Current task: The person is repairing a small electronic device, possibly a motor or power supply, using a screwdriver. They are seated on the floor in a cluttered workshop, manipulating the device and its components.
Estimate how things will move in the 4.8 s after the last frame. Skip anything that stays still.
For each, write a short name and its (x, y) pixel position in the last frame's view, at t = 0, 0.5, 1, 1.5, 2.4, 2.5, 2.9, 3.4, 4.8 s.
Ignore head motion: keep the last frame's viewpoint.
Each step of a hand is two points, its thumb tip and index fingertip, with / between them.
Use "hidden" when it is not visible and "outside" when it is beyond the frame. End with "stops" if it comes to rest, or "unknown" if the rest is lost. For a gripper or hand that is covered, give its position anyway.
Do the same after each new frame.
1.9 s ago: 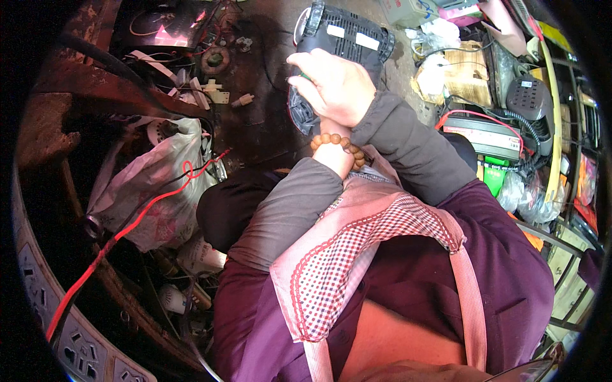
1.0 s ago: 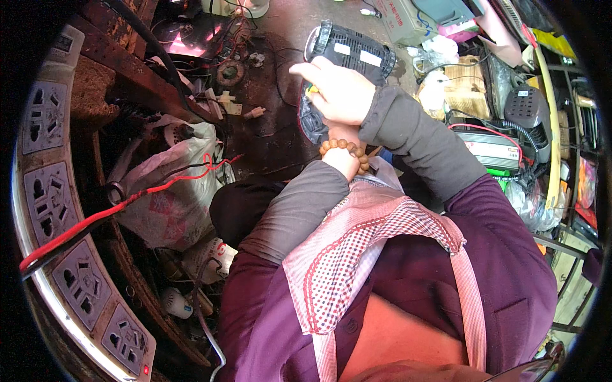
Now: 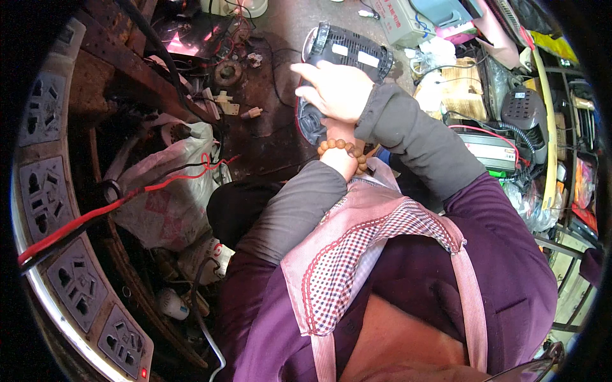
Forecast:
green and yellow screwdriver: hidden hidden hidden (305, 97) (308, 94) (307, 94) (306, 94) (304, 94) (364, 47)
left hand: (319, 148)/(333, 148) (319, 148)/(333, 149) (320, 148)/(333, 148) (320, 151)/(333, 151) (320, 147)/(334, 151) (322, 148)/(336, 152) (318, 148)/(330, 150) (320, 150)/(332, 152) (356, 121)/(351, 109)
right hand: (298, 93)/(296, 71) (302, 93)/(300, 71) (302, 93)/(295, 72) (299, 97)/(296, 78) (297, 96)/(294, 73) (296, 98)/(298, 74) (300, 96)/(300, 73) (298, 102)/(293, 74) (344, 49)/(337, 34)

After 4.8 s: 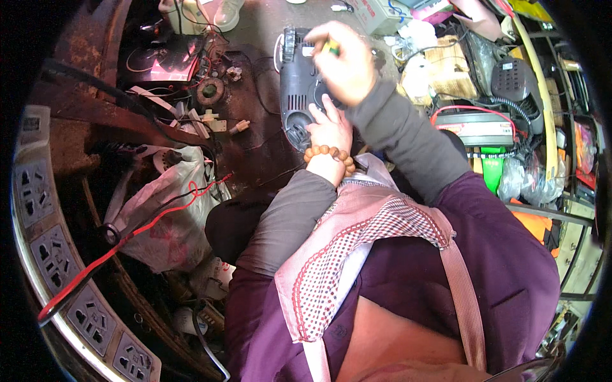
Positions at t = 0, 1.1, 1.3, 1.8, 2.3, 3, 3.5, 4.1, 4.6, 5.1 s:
green and yellow screwdriver: (332, 47) hidden hidden hidden (427, 100) (421, 108) (385, 127) (353, 126) (348, 128) (382, 130)
left hand: (342, 121)/(336, 109) (335, 130)/(334, 109) (324, 131)/(330, 104) (304, 134)/(323, 104) (305, 139)/(316, 97) (308, 139)/(318, 98) (312, 131)/(317, 92) (322, 121)/(315, 85) (322, 124)/(313, 87) (322, 129)/(322, 91)
right hand: (311, 53)/(303, 39) (309, 84)/(310, 79) (320, 67)/(318, 61) (390, 68)/(390, 68) (416, 100)/(412, 96) (410, 106)/(407, 101) (373, 129)/(368, 125) (341, 132)/(338, 127) (346, 133)/(337, 125) (374, 132)/(376, 117)

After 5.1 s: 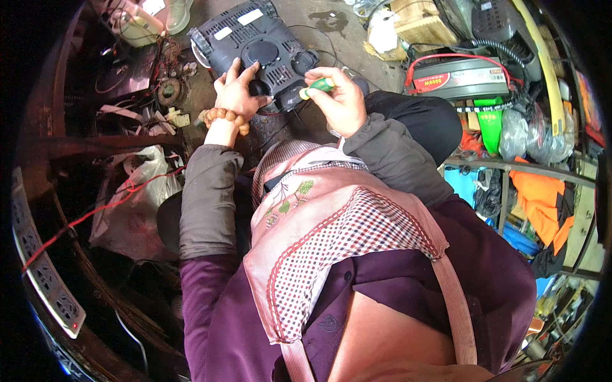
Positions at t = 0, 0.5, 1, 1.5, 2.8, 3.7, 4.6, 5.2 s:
green and yellow screwdriver: (318, 87) (293, 106) (292, 106) hidden (281, 104) hidden (279, 115) hidden
left hand: (265, 102)/(258, 64) (264, 106)/(261, 67) (259, 102)/(247, 70) (251, 103)/(238, 74) (265, 95)/(246, 69) (257, 95)/(246, 71) stops
right hand: (310, 91)/(309, 75) (290, 113)/(281, 96) (287, 113)/(279, 96) (273, 125)/(250, 107) (279, 113)/(266, 85) (278, 116)/(261, 89) (272, 117)/(260, 88) (273, 117)/(256, 96)

